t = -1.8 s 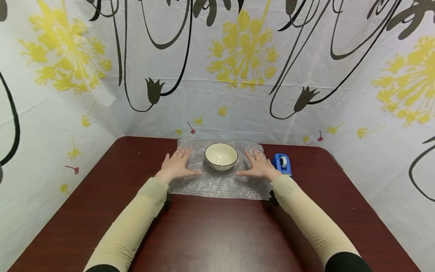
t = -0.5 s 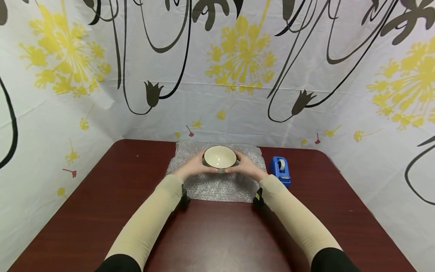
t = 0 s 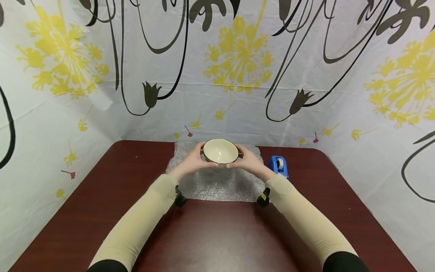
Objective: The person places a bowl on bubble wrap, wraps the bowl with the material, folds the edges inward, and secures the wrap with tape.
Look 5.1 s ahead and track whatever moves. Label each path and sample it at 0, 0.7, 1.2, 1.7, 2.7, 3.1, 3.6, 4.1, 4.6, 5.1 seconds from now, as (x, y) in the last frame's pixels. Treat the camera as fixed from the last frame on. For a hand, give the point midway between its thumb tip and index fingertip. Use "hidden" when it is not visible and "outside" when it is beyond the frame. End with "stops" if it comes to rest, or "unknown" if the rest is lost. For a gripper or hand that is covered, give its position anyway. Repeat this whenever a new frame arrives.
right hand: (232, 155) (233, 155) (233, 151) (233, 157) (248, 143) (255, 145) (258, 147) (262, 140) (250, 142) (235, 136)

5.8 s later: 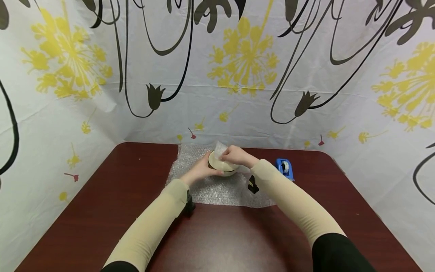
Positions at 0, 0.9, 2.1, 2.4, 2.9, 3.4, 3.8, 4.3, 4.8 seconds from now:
bubble wrap sheet: (220, 180) (219, 179) (220, 180) (220, 180) (221, 180) (214, 179) (213, 175) (213, 174) (209, 172)
left hand: (220, 160) (220, 160) (224, 177) (223, 178) (223, 179) (223, 179) (223, 178) (222, 177) (220, 143)
right hand: (224, 160) (227, 169) (225, 157) (240, 151) (257, 169) (248, 164) (245, 158) (242, 154) (243, 154)

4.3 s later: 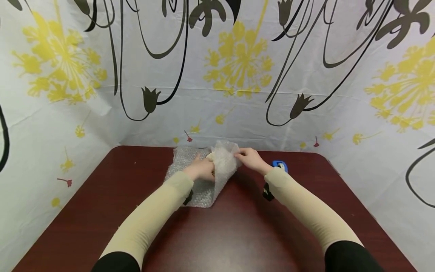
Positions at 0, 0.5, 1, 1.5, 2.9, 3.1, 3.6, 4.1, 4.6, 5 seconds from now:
bubble wrap sheet: (209, 177) (205, 175) (200, 172) (199, 171) (199, 173) (198, 171) (202, 177) (203, 177) (201, 175) (201, 173)
left hand: (218, 180) (216, 146) (241, 168) (242, 173) (241, 178) (239, 176) (206, 140) (186, 144) (194, 141) (200, 134)
right hand: (238, 157) (240, 157) (237, 156) (237, 162) (235, 171) stops

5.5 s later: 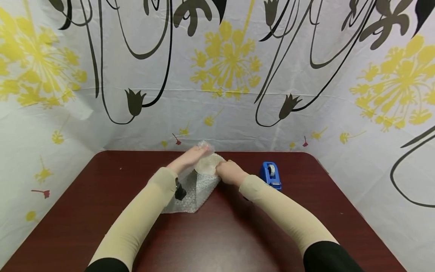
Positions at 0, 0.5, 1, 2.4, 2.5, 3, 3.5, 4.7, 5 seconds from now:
bubble wrap sheet: (197, 180) (201, 180) (201, 181) (194, 184) (194, 185) (194, 185) (203, 182) (212, 169) (212, 167)
left hand: (213, 148) (219, 164) (223, 169) (185, 164) (181, 168) (192, 173) (208, 188) (211, 170) (214, 168)
right hand: (225, 177) (223, 177) (224, 176) (223, 182) (223, 182) (221, 183) (221, 183) (217, 183) (214, 176)

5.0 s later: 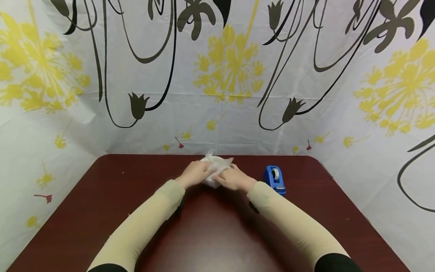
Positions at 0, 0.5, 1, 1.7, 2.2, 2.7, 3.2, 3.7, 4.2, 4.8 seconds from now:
left hand: (217, 171) (218, 163) (217, 167) (216, 184) stops
right hand: (218, 180) (219, 182) (217, 181) (218, 184) (222, 177) (261, 168) (286, 184) (282, 182) stops

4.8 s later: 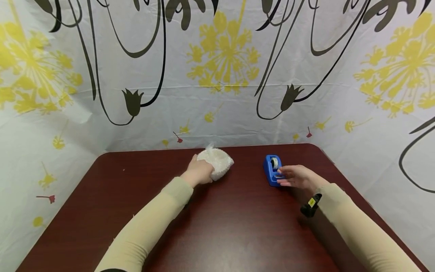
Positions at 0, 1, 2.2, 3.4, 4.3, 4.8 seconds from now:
piece of clear tape: (278, 172) (279, 175) (283, 188) (219, 152) (212, 163) hidden
right hand: (282, 170) (291, 178) (290, 194) (231, 151) (218, 163) (218, 166)

